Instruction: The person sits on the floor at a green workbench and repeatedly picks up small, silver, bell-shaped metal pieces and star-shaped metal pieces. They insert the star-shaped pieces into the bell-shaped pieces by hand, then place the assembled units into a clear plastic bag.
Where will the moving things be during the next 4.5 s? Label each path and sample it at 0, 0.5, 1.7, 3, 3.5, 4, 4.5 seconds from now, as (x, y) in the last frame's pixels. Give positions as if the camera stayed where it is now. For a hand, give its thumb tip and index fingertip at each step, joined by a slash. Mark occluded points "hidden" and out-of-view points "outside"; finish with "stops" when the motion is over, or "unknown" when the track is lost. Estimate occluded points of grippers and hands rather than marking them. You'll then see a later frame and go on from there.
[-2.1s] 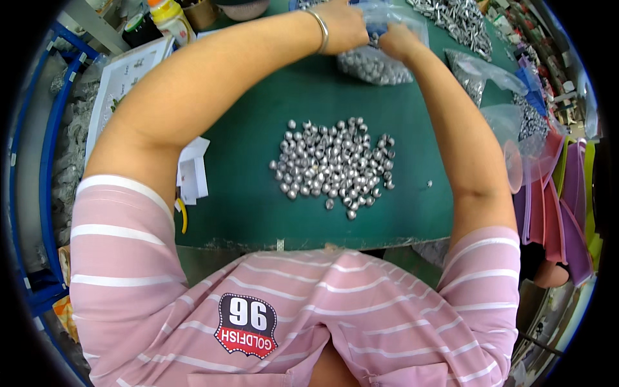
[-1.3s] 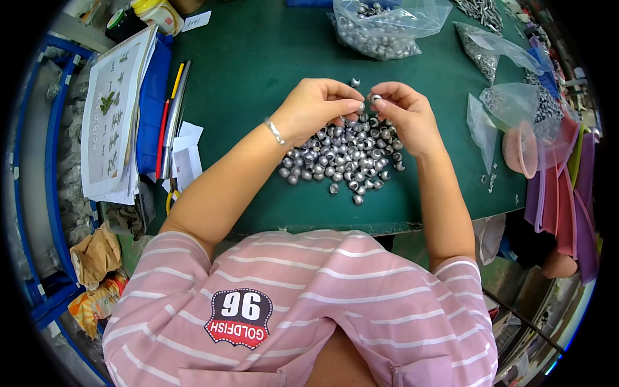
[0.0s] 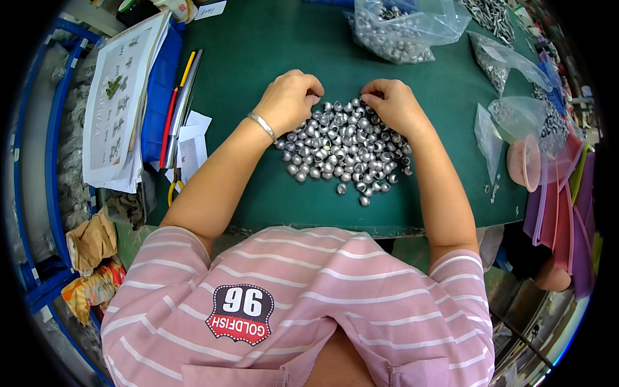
handful of silver bell pieces: hidden (321, 90) (307, 110) hidden (329, 129) (325, 138) (321, 146)
handful of silver bell pieces: hidden (382, 83) (413, 124) hidden (396, 147) (390, 149) (384, 152)
left hand: (313, 99)/(315, 91) (315, 88)/(324, 78) (305, 90)/(316, 89) (337, 123)/(339, 107) (328, 116)/(351, 118) (317, 133)/(313, 120) (329, 132)/(342, 136)
right hand: (368, 99)/(366, 91) (390, 84)/(375, 76) (405, 98)/(395, 106) (365, 142)/(365, 129) (399, 140)/(386, 143) (354, 146)/(354, 135) (389, 135)/(379, 130)

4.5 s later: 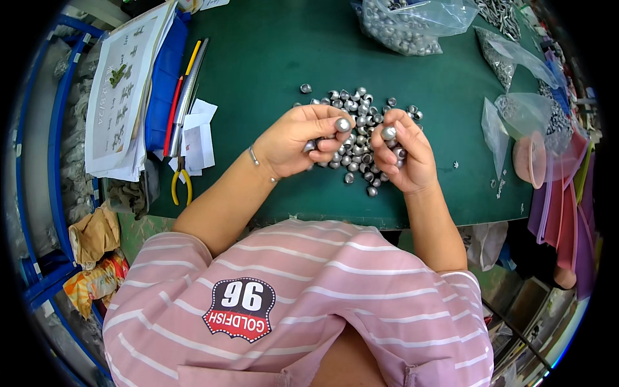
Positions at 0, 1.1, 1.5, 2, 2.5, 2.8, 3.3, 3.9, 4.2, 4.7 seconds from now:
handful of silver bell pieces: (329, 134) (296, 94) (279, 101) (291, 105) (299, 105) hidden hidden hidden hidden hidden
handful of silver bell pieces: (393, 141) (371, 125) (362, 119) (349, 67) (381, 89) (351, 104) outside hidden hidden hidden
left hand: (337, 120)/(350, 124) (311, 80)/(320, 80) (282, 70)/(297, 78) (300, 113)/(297, 104) (307, 83)/(323, 84) (363, 89)/(356, 90) (305, 54)/(306, 63) (321, 100)/(319, 96) (334, 104)/(332, 96) (315, 86)/(323, 78)
right hand: (398, 124)/(388, 119) (331, 131)/(334, 122) (368, 112)/(354, 103) (343, 69)/(349, 61) (382, 65)/(361, 66) (359, 75)/(331, 73) outside (368, 95)/(367, 86) (362, 110)/(364, 100) (393, 100)/(386, 86)

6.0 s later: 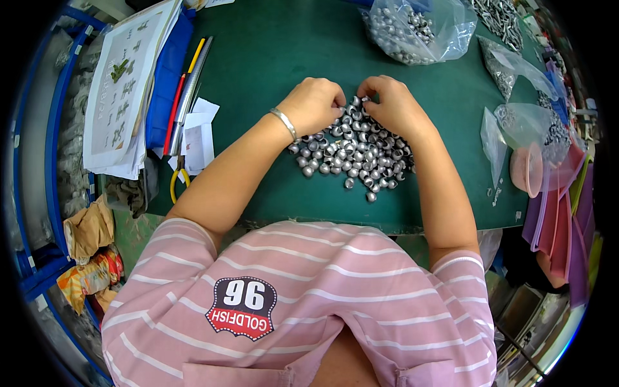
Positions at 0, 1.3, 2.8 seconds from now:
handful of silver bell pieces: hidden (352, 106) (307, 103)
handful of silver bell pieces: (366, 100) (379, 100) (362, 99)
left hand: (340, 111)/(339, 103) (350, 105)/(355, 101) (322, 80)/(334, 75)

